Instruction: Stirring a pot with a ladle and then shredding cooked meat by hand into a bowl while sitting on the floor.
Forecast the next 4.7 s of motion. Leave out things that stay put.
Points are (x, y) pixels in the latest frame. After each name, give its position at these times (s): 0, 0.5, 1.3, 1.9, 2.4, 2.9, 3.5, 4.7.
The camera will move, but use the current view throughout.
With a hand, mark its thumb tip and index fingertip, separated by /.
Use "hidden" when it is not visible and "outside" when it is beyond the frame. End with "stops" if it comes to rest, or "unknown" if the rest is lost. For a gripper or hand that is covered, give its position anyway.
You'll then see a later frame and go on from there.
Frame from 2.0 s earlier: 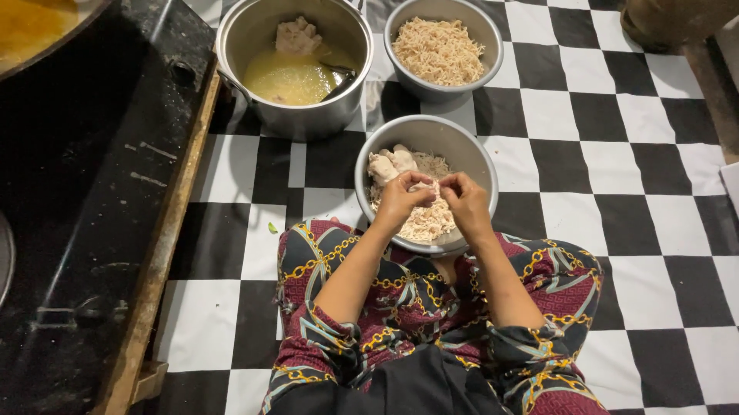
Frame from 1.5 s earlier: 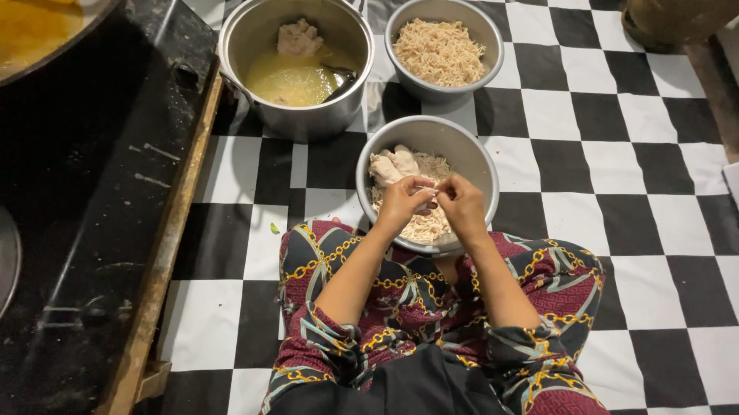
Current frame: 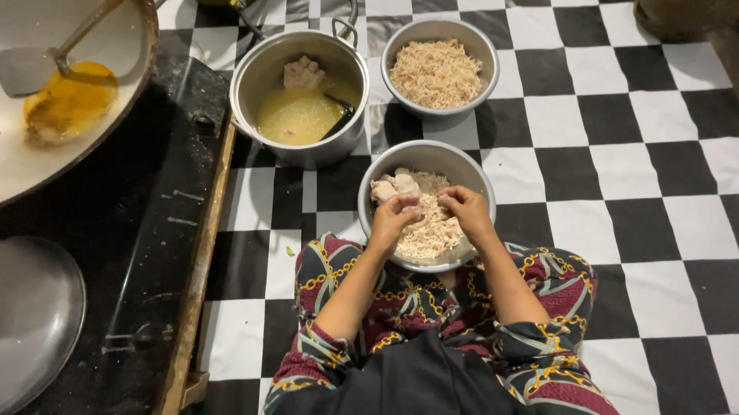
right hand: (441, 201)/(439, 194) (433, 214)/(430, 209) (432, 218)/(431, 209) (430, 217)/(429, 212) (429, 214)/(428, 207) (437, 208)/(438, 207) (428, 215)/(429, 204) (447, 213)/(442, 203)

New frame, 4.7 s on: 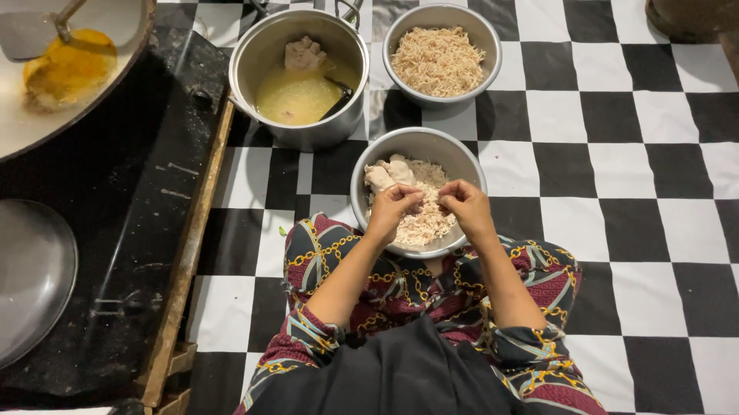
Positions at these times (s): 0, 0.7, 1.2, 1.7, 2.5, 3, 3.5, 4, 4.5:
piece of cooked chicken: (416, 201) (418, 193) (412, 196) (419, 192) (431, 199) (421, 200) (421, 194) stops
left hand: (422, 196)/(417, 191) (423, 207)/(422, 182) (420, 199)/(415, 181) (424, 202)/(419, 175) (430, 201)/(430, 189) (426, 198)/(422, 192) (424, 200)/(421, 184) (424, 202)/(423, 184) (420, 190)/(427, 159)
right hand: (443, 202)/(440, 192) (428, 206)/(425, 194) (450, 198)/(443, 193) (429, 199)/(431, 189) (437, 204)/(434, 196) (441, 197)/(437, 187) (442, 200)/(437, 191) (436, 196)/(433, 192) (430, 192)/(429, 181)

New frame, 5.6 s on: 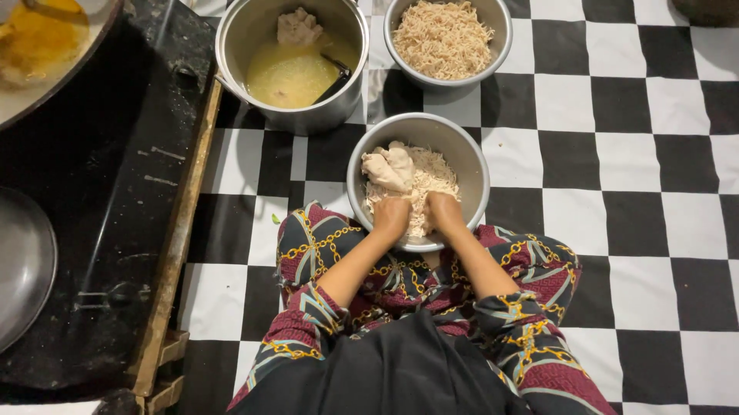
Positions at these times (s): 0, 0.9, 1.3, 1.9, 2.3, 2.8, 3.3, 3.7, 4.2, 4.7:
piece of cooked chicken: (406, 212) (425, 186) (393, 190) (406, 184) (421, 182) (402, 180) (415, 182) (422, 184) (421, 185) (416, 180)
left hand: (408, 211)/(406, 213) (428, 189)/(425, 179) (396, 197)/(393, 196) (404, 179)/(405, 173) (418, 186)/(421, 165) (402, 176)/(406, 168) (417, 190)/(421, 164) (422, 187)/(421, 178) (426, 182)/(422, 174) (421, 182)/(423, 167)
right hand: (428, 210)/(429, 205) (434, 194)/(431, 187) (448, 192)/(439, 186) (441, 196)/(442, 192) (430, 197)/(428, 170) (447, 183)/(441, 173) (422, 198)/(418, 184) (429, 192)/(428, 186) (428, 193)/(431, 182) (438, 183)/(435, 179)

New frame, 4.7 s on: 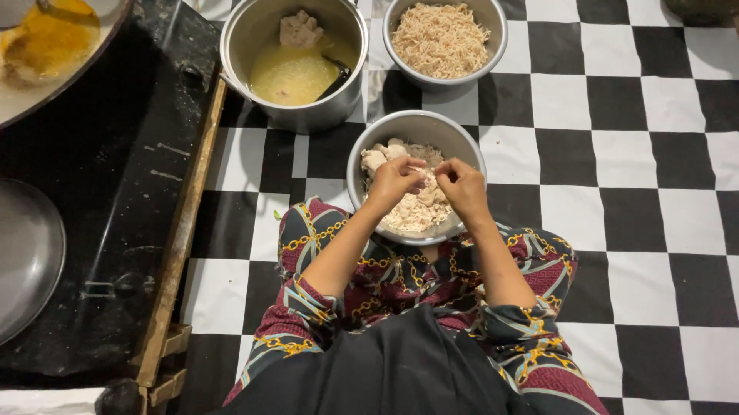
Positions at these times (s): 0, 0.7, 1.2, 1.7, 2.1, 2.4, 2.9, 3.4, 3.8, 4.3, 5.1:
piece of cooked chicken: (417, 175) (398, 207) (422, 188) (421, 184) (423, 180) (423, 183) (428, 181) (426, 180) (426, 178) (420, 166) (421, 189)
left hand: (421, 177)/(423, 163) (399, 203)/(398, 204) (420, 198)/(422, 181) (420, 186)/(418, 176) (424, 188)/(421, 178) (424, 191)/(422, 178) (425, 184)/(424, 177) (427, 184)/(424, 179) (428, 184)/(427, 177) (423, 172)/(422, 154) (421, 194)/(428, 191)
right hand: (438, 178)/(435, 174) (435, 195)/(434, 196) (425, 192)/(427, 184) (434, 188)/(429, 182) (436, 187)/(431, 181) (432, 188)/(430, 183) (441, 181)/(436, 177) (439, 180)/(433, 178) (437, 182)/(430, 177) (427, 172)/(426, 162) (443, 182)/(438, 173)

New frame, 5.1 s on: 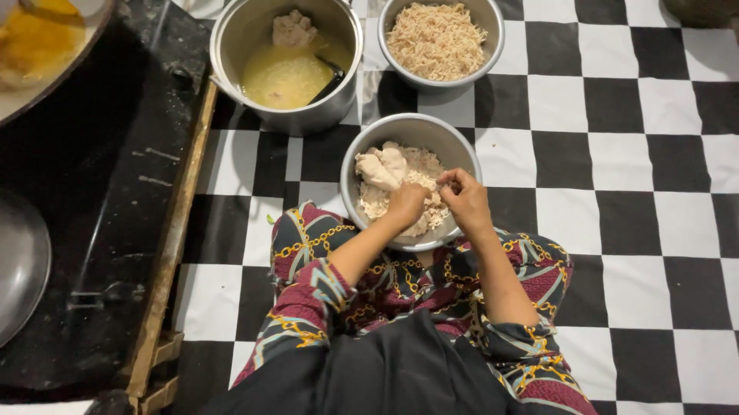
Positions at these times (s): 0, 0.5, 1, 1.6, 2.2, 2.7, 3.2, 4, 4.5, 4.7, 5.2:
piece of cooked chicken: (420, 196) (421, 194) (422, 187) (420, 178) (425, 176) (416, 164) (426, 182) (426, 176) (420, 176) (425, 180) (425, 186)
left hand: (420, 202)/(428, 198) (420, 187)/(421, 190) (404, 186)/(415, 174) (425, 184)/(424, 180) (432, 188)/(433, 181) (424, 167)/(427, 169) (428, 184)/(433, 184) (429, 180)/(433, 162) (424, 176)/(427, 164) (432, 180)/(431, 171) (432, 186)/(431, 161)
right hand: (444, 192)/(438, 183) (444, 200)/(441, 189) (435, 183)/(431, 180) (449, 178)/(448, 173) (435, 177)/(433, 166) (467, 160)/(465, 155) (431, 186)/(428, 177) (433, 181)/(436, 175) (437, 180)/(440, 167) (430, 184)/(435, 177) (441, 181)/(442, 173)

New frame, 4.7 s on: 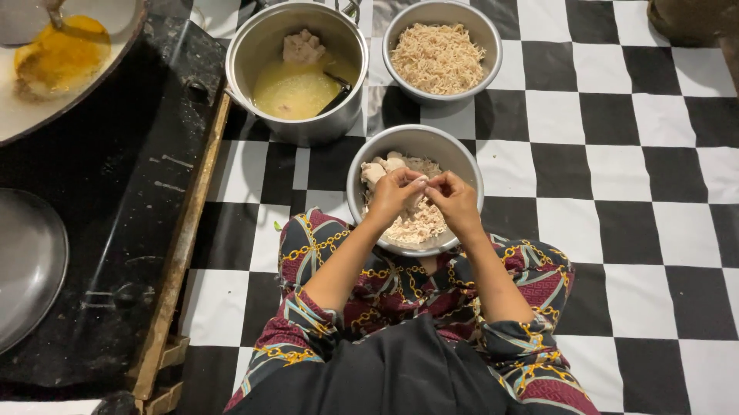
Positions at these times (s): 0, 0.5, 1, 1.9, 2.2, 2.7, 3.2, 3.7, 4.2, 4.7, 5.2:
piece of cooked chicken: (419, 187) (420, 193) (412, 189) (412, 195) (418, 194) (417, 189) (410, 195) (416, 194) (399, 192) (410, 197) (418, 193)
left hand: (426, 186)/(425, 178) (427, 193)/(424, 169) (419, 197)/(425, 181) (418, 198)/(421, 187) (419, 202)/(423, 193) (416, 198)/(416, 192) (416, 197)/(416, 193) (417, 194)/(419, 195) (403, 194)/(403, 177) (406, 184)/(399, 170) (424, 199)/(421, 190)
right hand: (425, 191)/(429, 183) (435, 187)/(436, 180) (474, 166)/(476, 155) (439, 183)/(436, 177) (425, 197)/(423, 190) (427, 193)/(425, 181) (438, 194)/(435, 186) (424, 198)/(423, 194) (441, 200)/(437, 198) (415, 208)/(418, 196) (433, 198)/(427, 189)

